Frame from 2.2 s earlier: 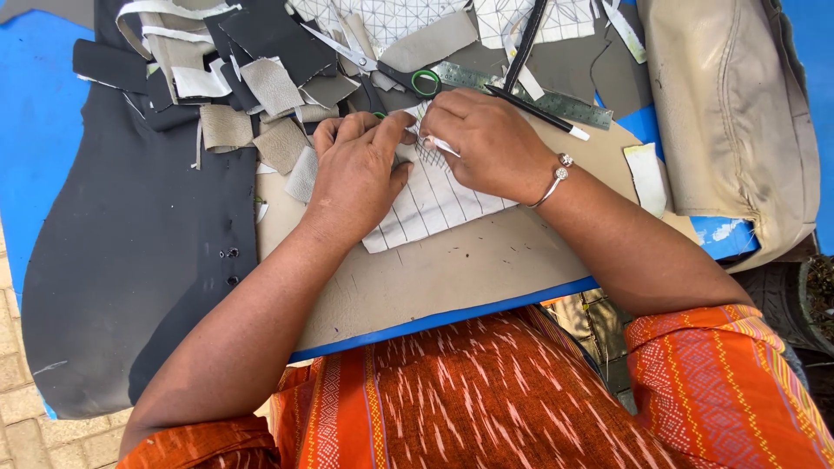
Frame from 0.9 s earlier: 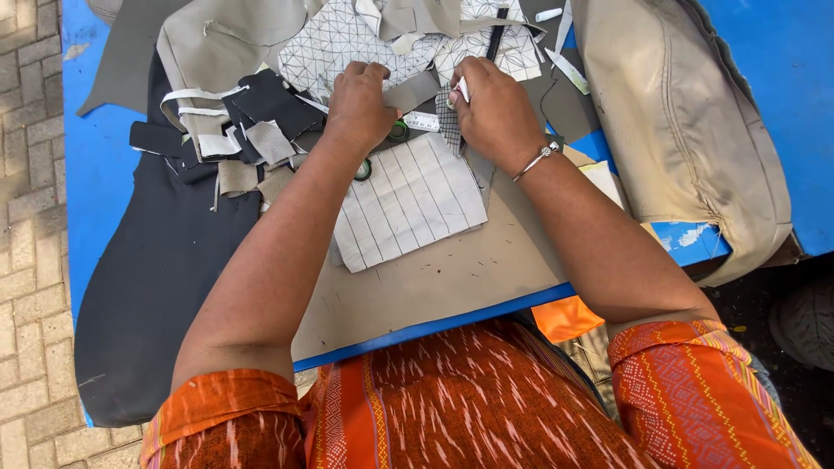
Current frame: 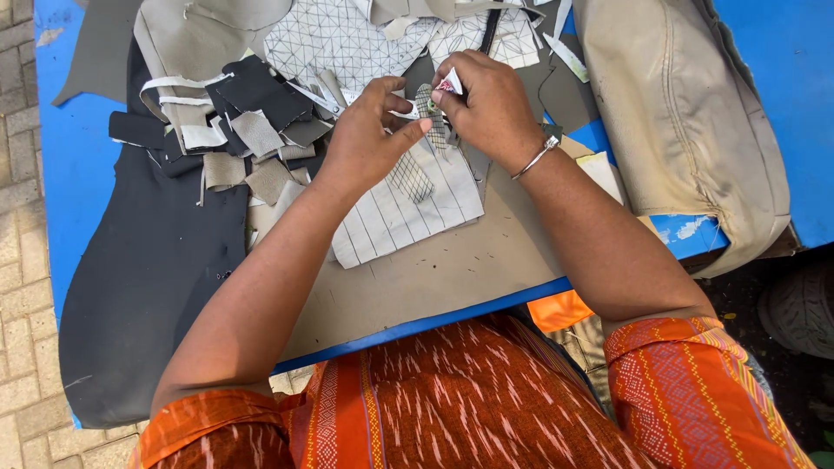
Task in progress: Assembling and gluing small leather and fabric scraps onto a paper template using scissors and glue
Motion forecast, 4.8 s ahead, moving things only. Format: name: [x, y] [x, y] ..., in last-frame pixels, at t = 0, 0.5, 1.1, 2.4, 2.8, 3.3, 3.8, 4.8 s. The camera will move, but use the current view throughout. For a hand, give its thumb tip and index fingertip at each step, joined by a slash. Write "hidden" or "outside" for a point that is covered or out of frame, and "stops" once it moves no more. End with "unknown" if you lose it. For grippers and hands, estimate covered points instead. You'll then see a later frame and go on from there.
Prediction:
small white glue tube: [448, 85] [493, 46] [403, 103] [370, 133] [339, 168] [353, 201] [337, 170] [407, 156]
grey leather strip with grid backing: [409, 175] [409, 175] [413, 184] [403, 183] [377, 167] [371, 161] [373, 168] [375, 168]
tapered leather strip with grid backing: [433, 115] [421, 72] stops
small folded grey leather piece: [405, 112] [386, 54] [382, 94] stops
left hand: [428, 123]/[404, 85] [394, 55]/[392, 47] [428, 225]/[425, 200] [420, 221]/[419, 200] [392, 196]/[389, 176] [390, 201]/[390, 175] [394, 205]/[370, 131] [391, 198]/[370, 132]
right hand: [439, 95]/[441, 85] [472, 53]/[475, 40] [412, 114]/[414, 106] [413, 133]/[406, 123] [393, 179]/[394, 172] [408, 213]/[398, 208] [386, 171]/[384, 162] [478, 157]/[431, 118]

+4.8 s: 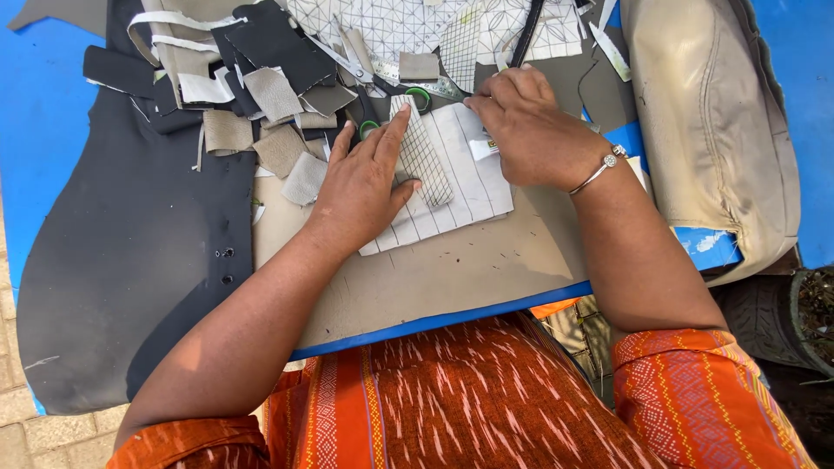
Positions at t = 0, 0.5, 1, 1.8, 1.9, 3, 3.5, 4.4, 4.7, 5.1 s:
small white glue tube: [483, 149] [490, 112] [506, 81] stops
grey leather strip with grid backing: [422, 152] [423, 153] [416, 148] [413, 118] [419, 114] [397, 148] [413, 140] [420, 162] [422, 163] [411, 152]
left hand: [417, 184]/[405, 109] [417, 183]/[406, 111] [414, 183]/[405, 113] [401, 147]/[361, 108] [378, 136]/[366, 121] [339, 112]/[387, 104] [419, 166]/[394, 100] [415, 174]/[398, 113] [421, 171]/[419, 161] [419, 153]/[403, 148]
right hand: [514, 149]/[469, 101] [495, 127]/[490, 108] [447, 194]/[439, 182] [431, 131]/[435, 74] [436, 124]/[443, 67] [417, 167]/[416, 118] [438, 126]/[448, 74] [425, 141]/[432, 142] [426, 133]/[434, 138] [417, 133]/[424, 145]

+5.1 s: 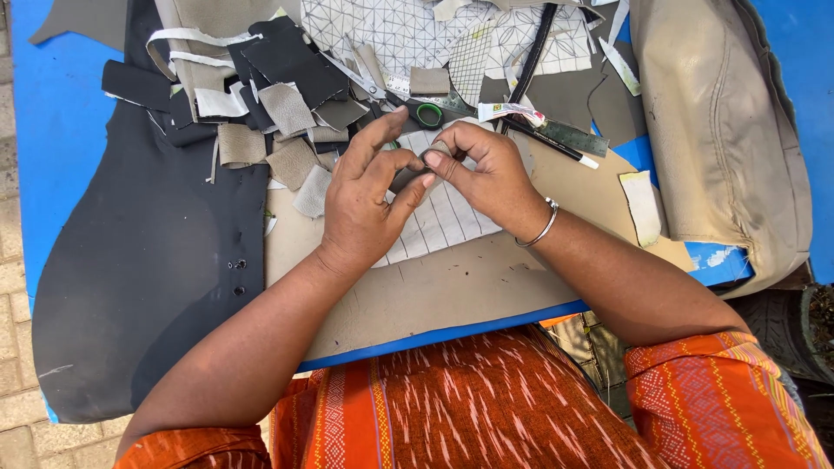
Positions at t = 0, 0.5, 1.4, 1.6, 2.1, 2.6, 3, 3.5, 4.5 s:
grey leather strip with grid backing: [420, 167] [419, 168] [409, 145] [333, 93] [324, 89] stops
tapered leather strip with grid backing: [469, 64] [469, 64] [469, 64] [469, 64] [469, 64] [473, 62] [474, 57] [468, 48] [429, 158]
left hand: [428, 170]/[413, 166] [426, 174]/[417, 177] [394, 157]/[389, 139] [313, 97]/[301, 74] [404, 162]/[407, 144] [419, 176]/[428, 166] [419, 175]/[425, 168] [415, 173]/[423, 158] [416, 180]/[419, 165]
right hand: [427, 150]/[433, 161] [426, 149]/[433, 158] [454, 112]/[447, 128] [473, 105]/[475, 100] [464, 112]/[467, 74] [473, 95]/[472, 92] [463, 105]/[464, 91] [468, 90]/[472, 91] [436, 185]/[429, 145]

